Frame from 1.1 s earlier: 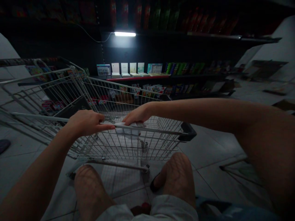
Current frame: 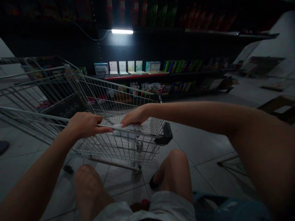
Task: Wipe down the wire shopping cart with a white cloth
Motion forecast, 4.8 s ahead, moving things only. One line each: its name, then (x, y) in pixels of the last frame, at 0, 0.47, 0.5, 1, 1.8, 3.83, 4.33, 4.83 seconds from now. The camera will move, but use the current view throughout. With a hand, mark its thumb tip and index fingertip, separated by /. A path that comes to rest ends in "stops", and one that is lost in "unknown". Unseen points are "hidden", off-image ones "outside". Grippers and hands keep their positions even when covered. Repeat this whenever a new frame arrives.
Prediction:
wire shopping cart: (94, 110) (94, 110) (94, 111) (93, 112) (94, 112) (89, 106) (91, 108) (88, 112)
white cloth: hidden hidden hidden hidden (146, 130) hidden (114, 135) (114, 143)
left hand: (111, 129)/(95, 127) (130, 135)/(114, 127) (129, 135)/(114, 127) (125, 135)/(108, 131) (121, 136)/(104, 131) (120, 143)/(112, 146) (102, 150)/(93, 154) (104, 147)/(96, 149)

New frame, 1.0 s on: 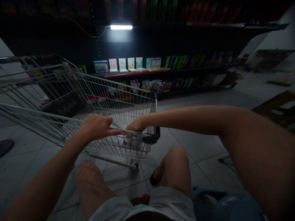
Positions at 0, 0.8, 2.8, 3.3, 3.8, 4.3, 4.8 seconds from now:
wire shopping cart: (90, 109) (91, 109) (86, 103) (88, 105) (85, 109) (85, 110) (88, 110)
white cloth: hidden (142, 125) hidden (112, 131) (112, 139) (113, 137) (105, 142)
left hand: (122, 131)/(106, 127) (118, 132)/(102, 127) (117, 139)/(110, 141) (99, 145)/(91, 149) (102, 143)/(94, 145) (97, 143)/(88, 147) (87, 147)/(78, 150)

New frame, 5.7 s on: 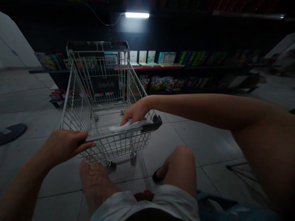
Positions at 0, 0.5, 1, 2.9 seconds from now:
wire shopping cart: (107, 104) (108, 104) (108, 106) (109, 112)
white cloth: (130, 127) (140, 125) (146, 123) hidden
left hand: (94, 143)/(81, 145) (128, 135)/(117, 138) (126, 135)/(115, 138) (148, 137)/(134, 136)
right hand: (132, 136)/(127, 135) (141, 132)/(134, 133) (148, 129)/(143, 131) (146, 132)/(144, 134)

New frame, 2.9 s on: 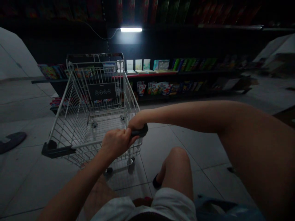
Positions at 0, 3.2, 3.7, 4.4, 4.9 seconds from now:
wire shopping cart: (101, 115) (152, 120) (156, 111) (145, 108) (142, 110)
white cloth: hidden (134, 135) (140, 143) (137, 131) (128, 126)
left hand: (137, 136)/(125, 136) (104, 146)/(101, 135) (139, 143)/(128, 142) (131, 137)/(120, 141) (114, 131)/(103, 138)
right hand: (138, 133)/(136, 135) (121, 116)/(133, 125) (123, 130)/(135, 134) (143, 105)/(148, 108) (121, 119)/(131, 123)

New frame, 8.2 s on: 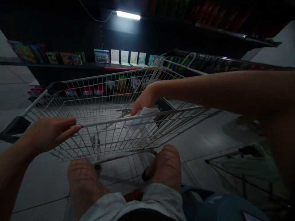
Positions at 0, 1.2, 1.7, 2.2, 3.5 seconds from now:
wire shopping cart: (122, 110) (116, 110) (118, 109) (118, 108) (129, 101)
white cloth: hidden hidden hidden (183, 101) (261, 76)
left hand: (79, 127)/(70, 133) (128, 121)/(116, 125) (114, 116)/(102, 122) (102, 111)/(91, 119) (185, 105)/(173, 105)

